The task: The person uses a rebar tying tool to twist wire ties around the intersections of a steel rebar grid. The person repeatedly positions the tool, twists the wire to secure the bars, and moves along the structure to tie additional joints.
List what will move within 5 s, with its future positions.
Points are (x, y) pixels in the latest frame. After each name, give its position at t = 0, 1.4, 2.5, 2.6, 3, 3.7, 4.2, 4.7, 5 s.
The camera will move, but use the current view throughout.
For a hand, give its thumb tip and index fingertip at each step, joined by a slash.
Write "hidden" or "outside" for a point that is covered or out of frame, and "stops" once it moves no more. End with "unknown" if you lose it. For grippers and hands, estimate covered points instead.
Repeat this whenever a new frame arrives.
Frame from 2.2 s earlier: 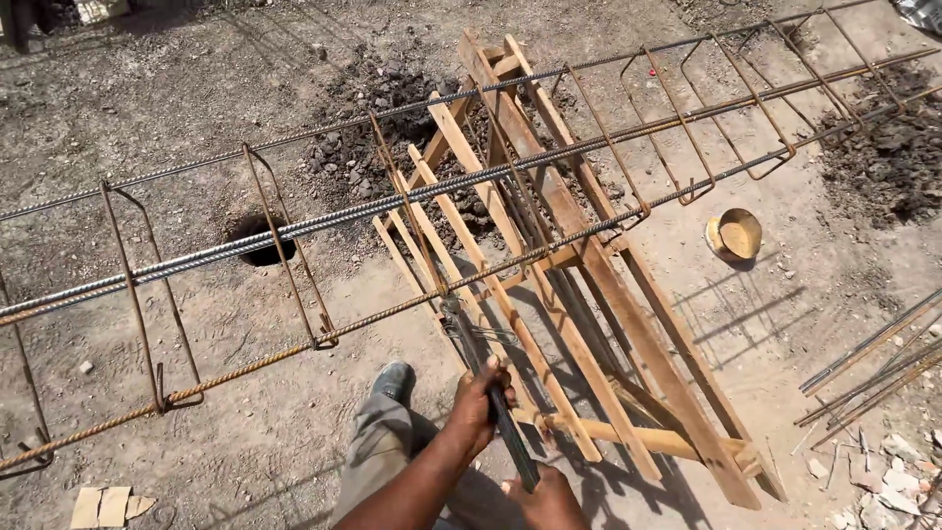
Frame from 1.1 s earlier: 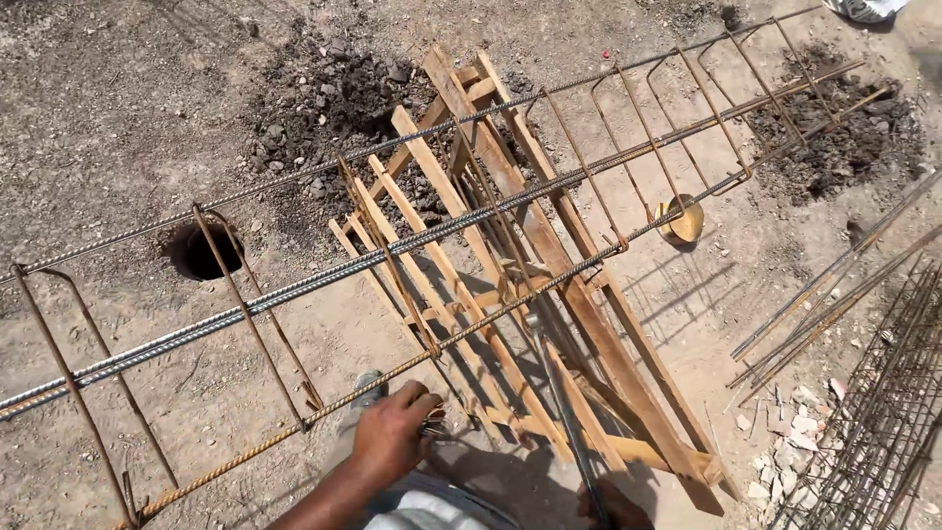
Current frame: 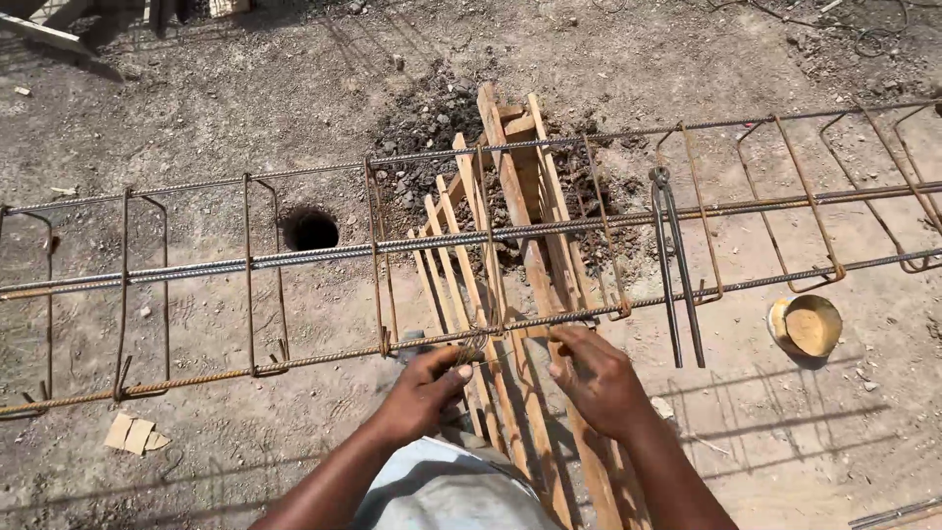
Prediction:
bundle of thin tie wires: (468, 353) (524, 358) hidden hidden hidden hidden hidden hidden hidden
left hand: (470, 372)/(477, 372) (539, 356)/(538, 354) (510, 310)/(488, 290) (508, 312)/(484, 290) (508, 305)/(469, 259) (519, 365)/(535, 345) (467, 344)/(472, 342) (481, 328)/(476, 332) (469, 330)/(474, 322)
right hand: (559, 369)/(557, 330) (548, 362)/(537, 331) (515, 384)/(515, 376) (515, 381)/(518, 366) (496, 344)/(493, 344) (495, 350)/(494, 363) (493, 342)/(505, 358) stops

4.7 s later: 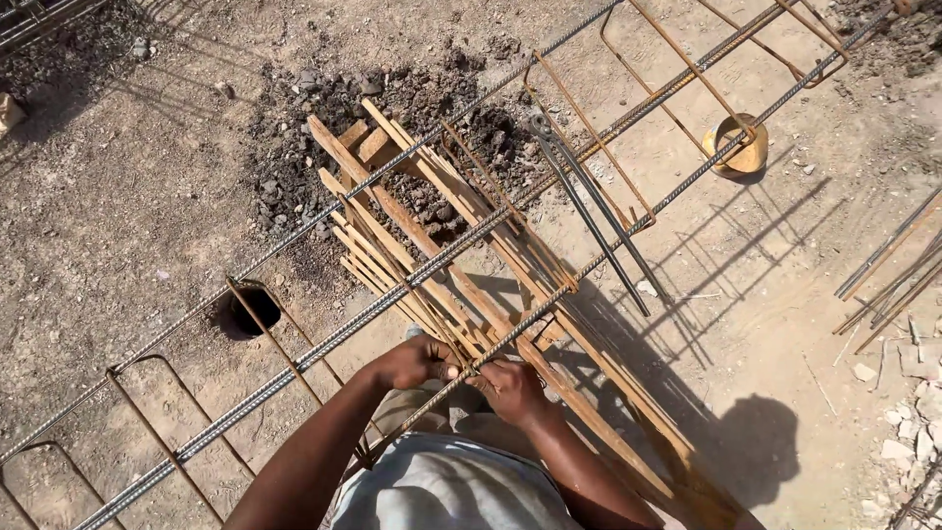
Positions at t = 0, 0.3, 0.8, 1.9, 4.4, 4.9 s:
left hand: (454, 373)/(451, 378) (445, 369)/(446, 356) (471, 427)/(475, 376) (461, 436)/(465, 395) (473, 342)/(449, 323) (466, 340)/(448, 333)
right hand: (469, 378)/(487, 387) (469, 380)/(486, 390) (493, 380)/(495, 389) (469, 435)/(484, 396) unknown

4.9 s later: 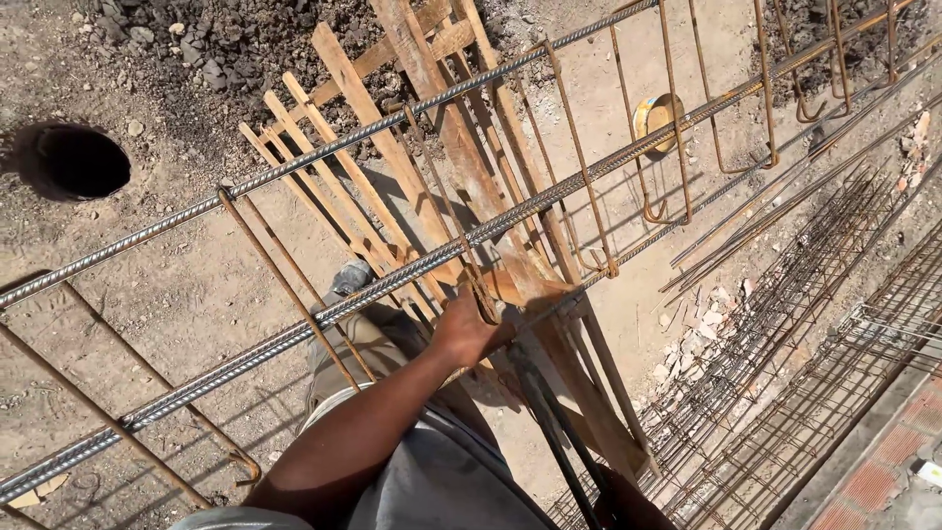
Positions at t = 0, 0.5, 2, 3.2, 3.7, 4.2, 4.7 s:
long steel tying pincers: hidden (546, 433) (550, 461) (604, 464) (753, 186) (717, 161) (717, 161)
bundle of thin tie wires: hidden hidden (541, 420) (529, 380) (478, 450) (653, 492) (688, 428)
left hand: (529, 330)/(477, 301) (516, 326)/(474, 284) (546, 398)/(538, 402) (535, 389)/(532, 380) (478, 466)/(486, 474) (651, 507)/(648, 510) (685, 432)/(682, 444)

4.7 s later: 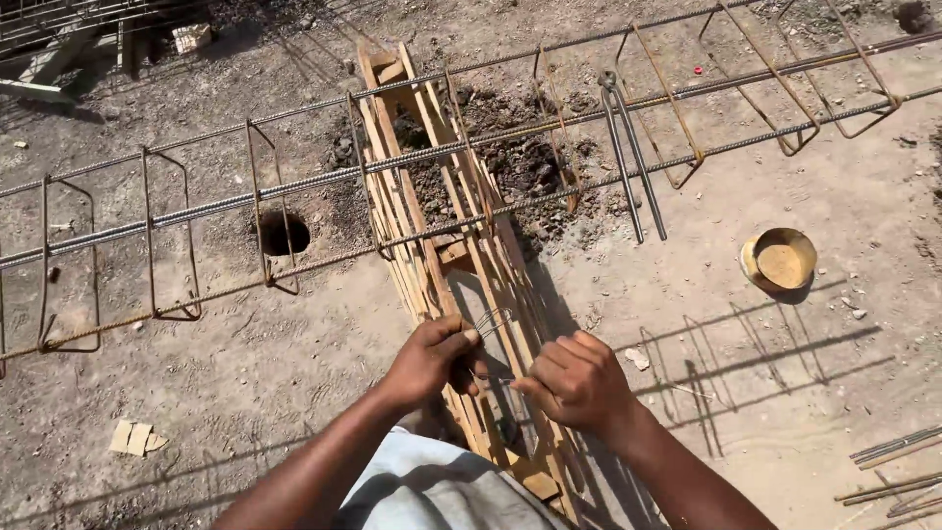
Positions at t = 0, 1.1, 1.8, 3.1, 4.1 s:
bundle of thin tie wires: (483, 330) (522, 249) hidden hidden hidden
left hand: (478, 333)/(476, 350) (506, 217)/(530, 233) (487, 215)/(485, 218) (497, 254)/(493, 254) (467, 243)/(474, 229)
right hand: (515, 381)/(542, 383) (525, 272)/(549, 242) (533, 284)/(525, 272) (493, 246)/(493, 256) (499, 239)/(494, 244)

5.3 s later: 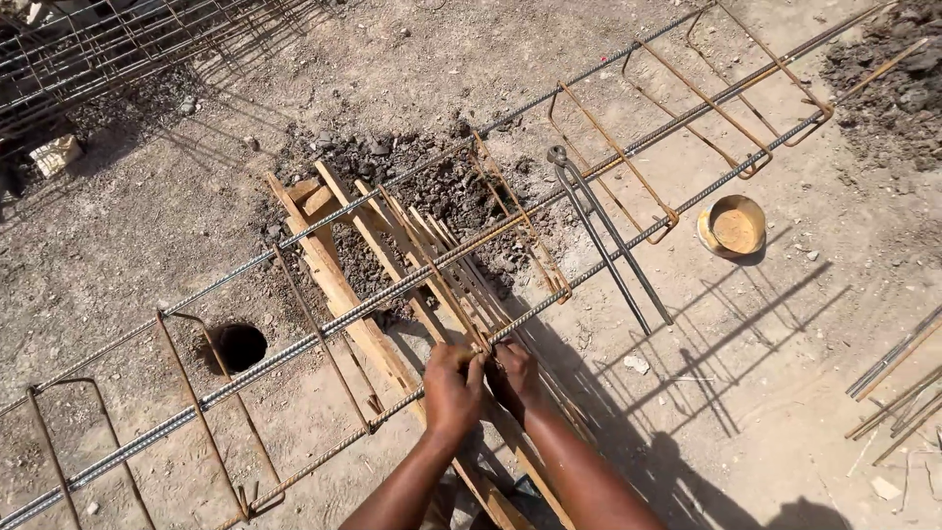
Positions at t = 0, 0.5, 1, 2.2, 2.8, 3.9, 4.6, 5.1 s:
long steel tying pincers: (606, 238) (606, 238) (606, 238) (616, 347) (588, 436) (569, 446) (567, 443) (518, 437)
bundle of thin tie wires: hidden hidden hidden hidden (495, 443) (547, 478) hidden hidden
left hand: (481, 358)/(480, 362) (491, 364)/(495, 370) (502, 364)/(516, 374) (474, 422)/(494, 390) (466, 473)/(479, 457) (558, 511)/(545, 461) (552, 429)/(547, 421) (532, 432)/(526, 426)
right hand: (493, 354)/(494, 355) (503, 360)/(499, 347) (526, 363)/(516, 360) (609, 394)/(607, 383) (620, 497)/(617, 480) (598, 513)/(580, 459) (611, 514)/(562, 453) (524, 512)/(522, 500)

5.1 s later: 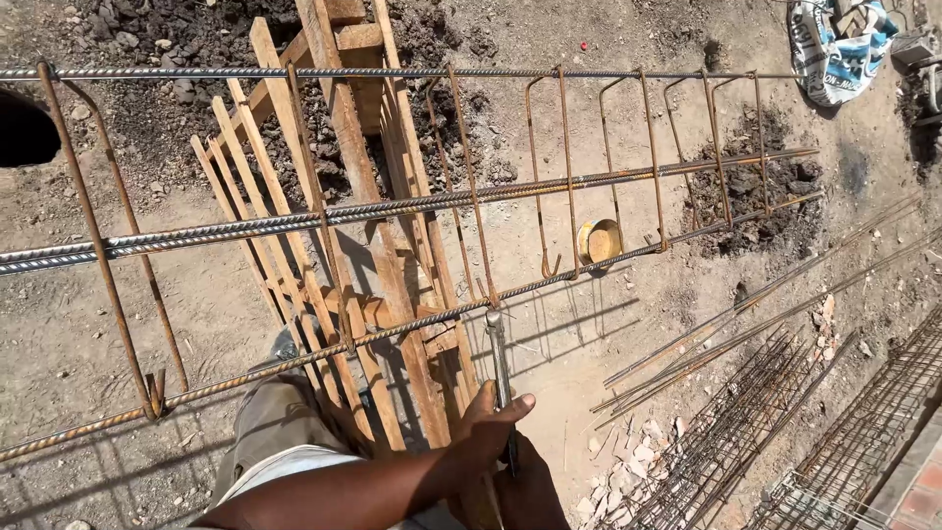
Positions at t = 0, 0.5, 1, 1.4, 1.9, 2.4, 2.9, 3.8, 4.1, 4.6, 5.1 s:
long steel tying pincers: (503, 395) (536, 402) (535, 413) (518, 411) (483, 402) (501, 378) (518, 414) (517, 433) (617, 507) outside outside
bundle of thin tie wires: hidden hidden hidden hidden hidden hidden (519, 432) (583, 479) (609, 498) outside outside
left hand: (529, 396)/(488, 379) (556, 379)/(539, 391) (536, 386)/(531, 391) (527, 383)/(541, 406) (512, 392)/(507, 411) (536, 377)/(492, 356) (515, 377)/(534, 397) (534, 380)/(526, 395) outside/(647, 487) outside outside
right hand: (496, 461)/(487, 448) (547, 492)/(563, 422) (546, 475)/(550, 437) (544, 493)/(533, 465) (464, 510)/(460, 470) (506, 423)/(517, 390) (547, 524)/(530, 501) outside (564, 528)/(547, 507) outside outside

